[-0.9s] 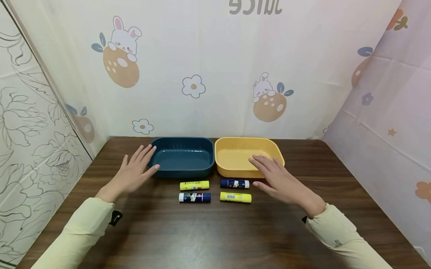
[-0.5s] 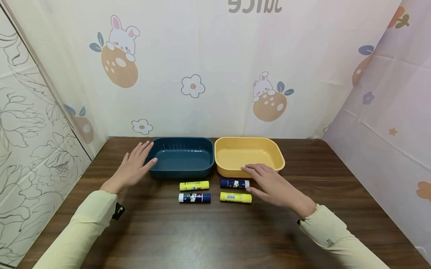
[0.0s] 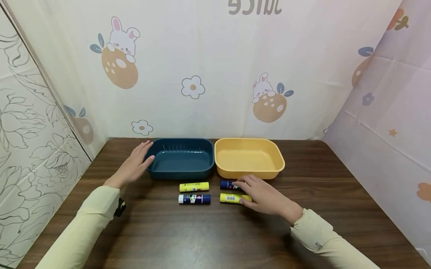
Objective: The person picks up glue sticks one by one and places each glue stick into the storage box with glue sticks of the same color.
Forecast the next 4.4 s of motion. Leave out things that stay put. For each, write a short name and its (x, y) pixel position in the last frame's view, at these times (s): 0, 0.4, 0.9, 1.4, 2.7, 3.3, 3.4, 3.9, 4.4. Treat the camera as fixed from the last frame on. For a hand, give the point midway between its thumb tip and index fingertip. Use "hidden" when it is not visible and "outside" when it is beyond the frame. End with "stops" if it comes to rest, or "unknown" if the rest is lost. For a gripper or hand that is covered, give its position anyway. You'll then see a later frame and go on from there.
yellow glue stick: (236, 199) (236, 199) (235, 198) (235, 198) (233, 195) (235, 177) (236, 174) (243, 161) (251, 154)
right hand: (243, 193) (242, 199) (243, 202) (243, 202) (243, 198) (247, 180) (248, 176) (254, 164) (262, 157)

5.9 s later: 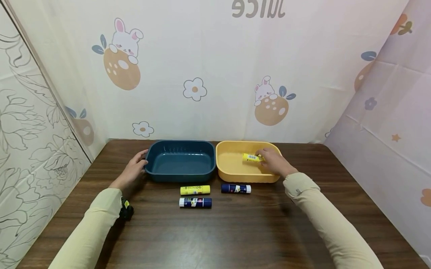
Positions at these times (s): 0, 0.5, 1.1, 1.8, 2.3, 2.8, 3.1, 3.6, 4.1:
right hand: (265, 160) (263, 160) (263, 162) (264, 160) (265, 159) (255, 168) (248, 176) (244, 187) (244, 192)

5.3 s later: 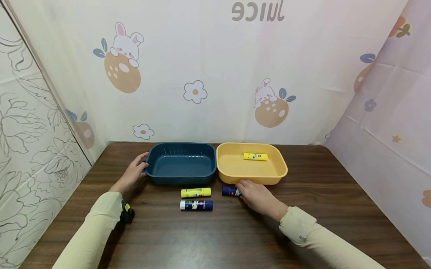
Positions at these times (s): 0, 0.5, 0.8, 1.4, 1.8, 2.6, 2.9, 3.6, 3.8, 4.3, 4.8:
navy blue glue stick: (237, 191) (235, 193) (233, 191) (230, 184) (229, 173) (221, 159) (219, 157) (206, 155) (203, 155) (196, 157) (193, 160)
right hand: (245, 193) (243, 194) (241, 192) (239, 185) (237, 175) (229, 161) (227, 159) (215, 156) (212, 157) (206, 157) (204, 160)

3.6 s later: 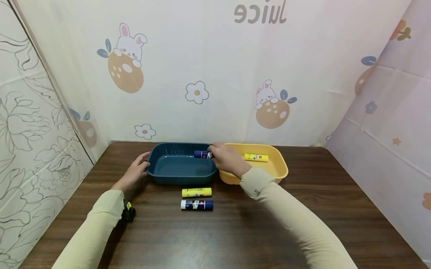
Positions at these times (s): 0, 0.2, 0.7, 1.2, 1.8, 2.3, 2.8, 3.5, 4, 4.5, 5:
navy blue glue stick: (207, 155) (204, 155) (198, 157) (195, 160) (195, 162) (195, 163) stops
right hand: (216, 156) (213, 157) (207, 157) (205, 161) (203, 162) (203, 163) (204, 160) (209, 168) (209, 188) (203, 204) (203, 207)

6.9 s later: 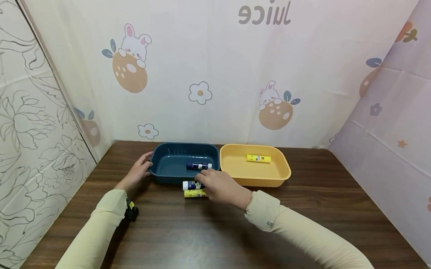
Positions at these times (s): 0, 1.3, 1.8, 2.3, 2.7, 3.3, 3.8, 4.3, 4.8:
navy blue glue stick: (199, 185) (195, 152) (198, 153) (199, 154) stops
right hand: (205, 187) (202, 153) (205, 153) (207, 153) (206, 154) (206, 157) (206, 158) (207, 156) (211, 151)

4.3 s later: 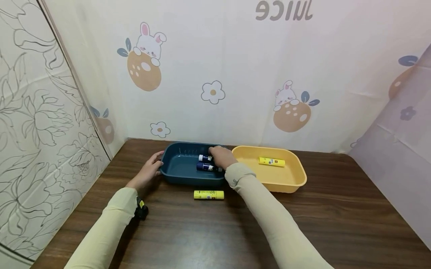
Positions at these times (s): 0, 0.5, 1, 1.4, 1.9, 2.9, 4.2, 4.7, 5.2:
yellow glue stick: (209, 195) (209, 195) (209, 195) (209, 195) (208, 194) (208, 195) (226, 182) (243, 169) (251, 162)
right hand: (218, 157) (222, 153) (221, 170) (216, 188) (214, 197) (214, 197) (233, 185) (251, 171) (258, 164)

